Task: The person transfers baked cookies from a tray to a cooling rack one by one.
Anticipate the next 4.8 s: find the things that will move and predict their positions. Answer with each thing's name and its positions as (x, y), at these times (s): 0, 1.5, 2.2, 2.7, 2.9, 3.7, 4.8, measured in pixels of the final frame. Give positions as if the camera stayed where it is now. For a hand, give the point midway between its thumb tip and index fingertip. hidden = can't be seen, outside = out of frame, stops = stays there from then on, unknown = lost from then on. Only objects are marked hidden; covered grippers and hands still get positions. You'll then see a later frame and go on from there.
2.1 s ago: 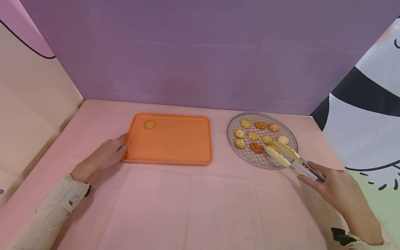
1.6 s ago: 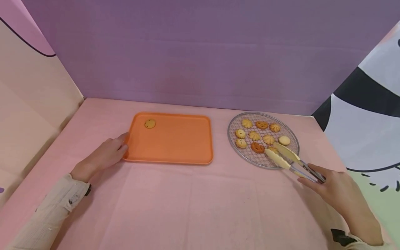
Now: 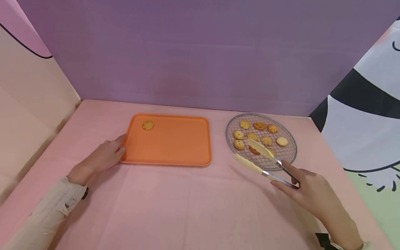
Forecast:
metal tongs with cream tips: (269, 167) (182, 147) (170, 135) (163, 131) (165, 129) (166, 127) (187, 123)
flat round golden cookie: (148, 126) (148, 126) (148, 126) (148, 126) (148, 126) (151, 122) (168, 114)
right hand: (280, 172) (201, 150) (185, 139) (178, 136) (178, 136) (182, 135) (199, 126)

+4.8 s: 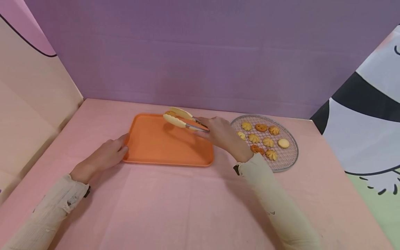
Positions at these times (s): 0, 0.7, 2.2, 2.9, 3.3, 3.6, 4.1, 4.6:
metal tongs with cream tips: (189, 123) (198, 136) (232, 158) (253, 165) (269, 168) (281, 169) (292, 169) (304, 167)
flat round golden cookie: (171, 114) (177, 127) (208, 146) (228, 151) (244, 151) (256, 151) (269, 151) (283, 150)
right hand: (202, 126) (213, 140) (247, 164) (266, 171) (282, 175) (293, 176) (304, 176) (316, 176)

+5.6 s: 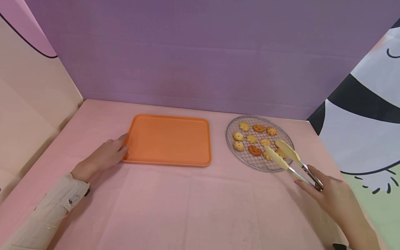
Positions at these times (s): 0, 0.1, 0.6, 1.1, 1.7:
metal tongs with cream tips: (295, 165) (290, 167) (257, 175) (242, 179) (242, 180)
right hand: (306, 174) (301, 174) (269, 178) (253, 181) (253, 180)

